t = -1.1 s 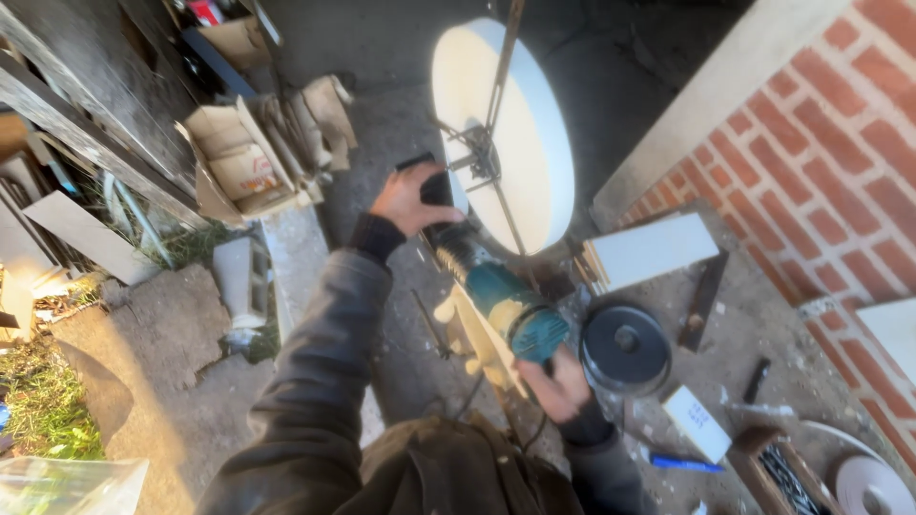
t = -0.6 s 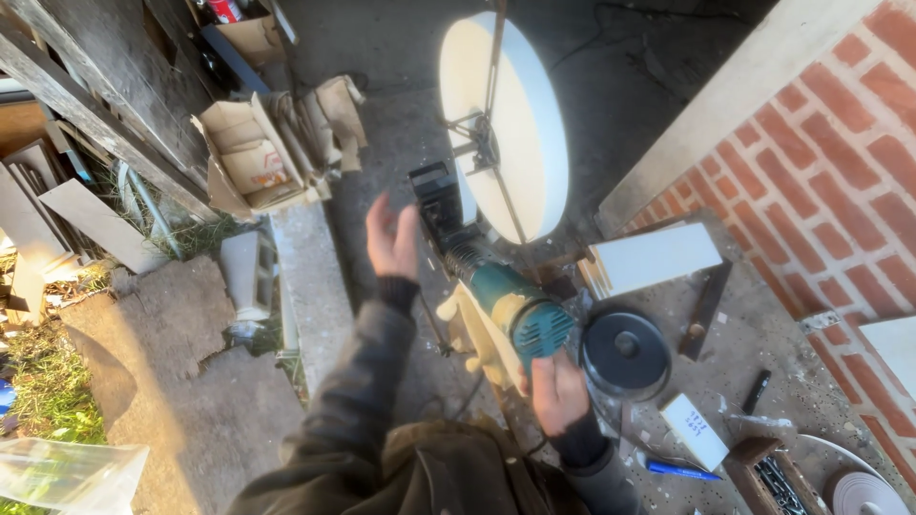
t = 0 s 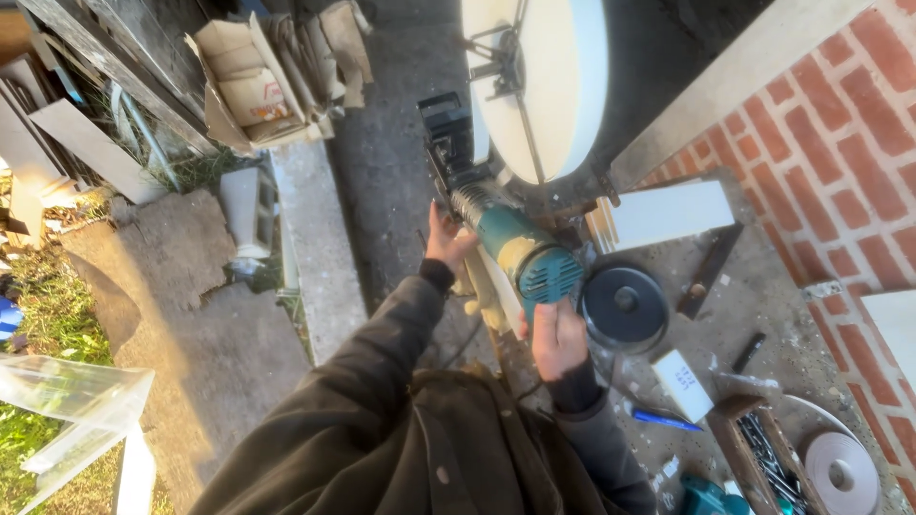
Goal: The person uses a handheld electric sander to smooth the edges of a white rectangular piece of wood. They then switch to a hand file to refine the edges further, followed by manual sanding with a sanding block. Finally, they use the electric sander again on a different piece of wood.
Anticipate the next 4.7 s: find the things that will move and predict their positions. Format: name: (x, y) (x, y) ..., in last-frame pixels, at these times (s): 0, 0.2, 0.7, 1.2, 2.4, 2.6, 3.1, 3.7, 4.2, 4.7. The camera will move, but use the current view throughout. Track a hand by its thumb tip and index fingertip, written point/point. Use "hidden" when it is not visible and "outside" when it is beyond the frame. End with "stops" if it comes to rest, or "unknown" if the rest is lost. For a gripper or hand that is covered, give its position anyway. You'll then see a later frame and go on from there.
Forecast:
teal handheld edge banding machine with white tape reel: (478, 203) (478, 202) (475, 205) (478, 213) (481, 221) (484, 222) (491, 222) stops
left hand: (482, 233)/(434, 202) (482, 228)/(432, 198) (479, 226)/(429, 195) (472, 229)/(433, 201) (478, 249)/(436, 207) (461, 243)/(433, 208) (432, 155)/(436, 153) (447, 152)/(446, 152) (444, 150)/(437, 150) (447, 156)/(444, 146)
right hand: (546, 296)/(530, 285) (545, 298)/(529, 286) (545, 308)/(527, 308) (549, 324)/(532, 317) (556, 335)/(537, 327) (561, 336)/(540, 330) (563, 340)/(542, 335) (561, 340)/(539, 342) stops

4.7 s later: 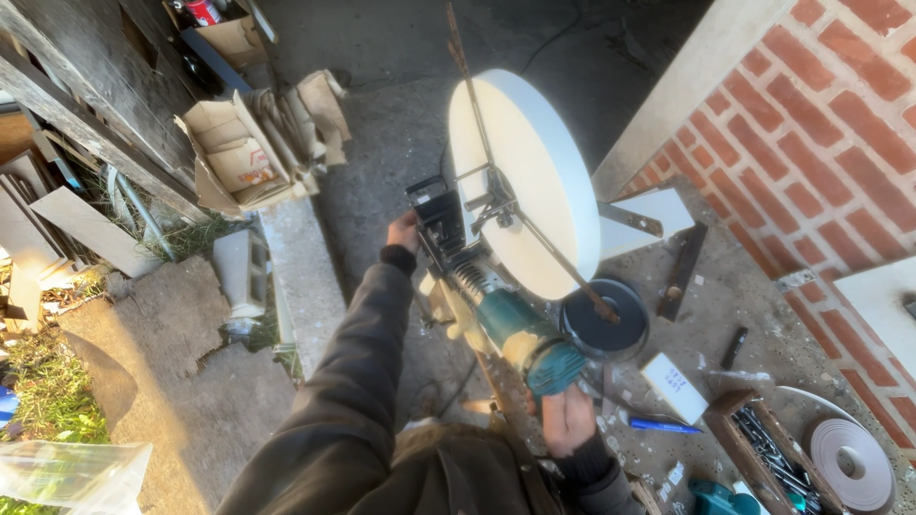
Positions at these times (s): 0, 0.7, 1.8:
left hand: (427, 218)/(424, 210) (423, 203)/(420, 207) (470, 199)/(459, 173)

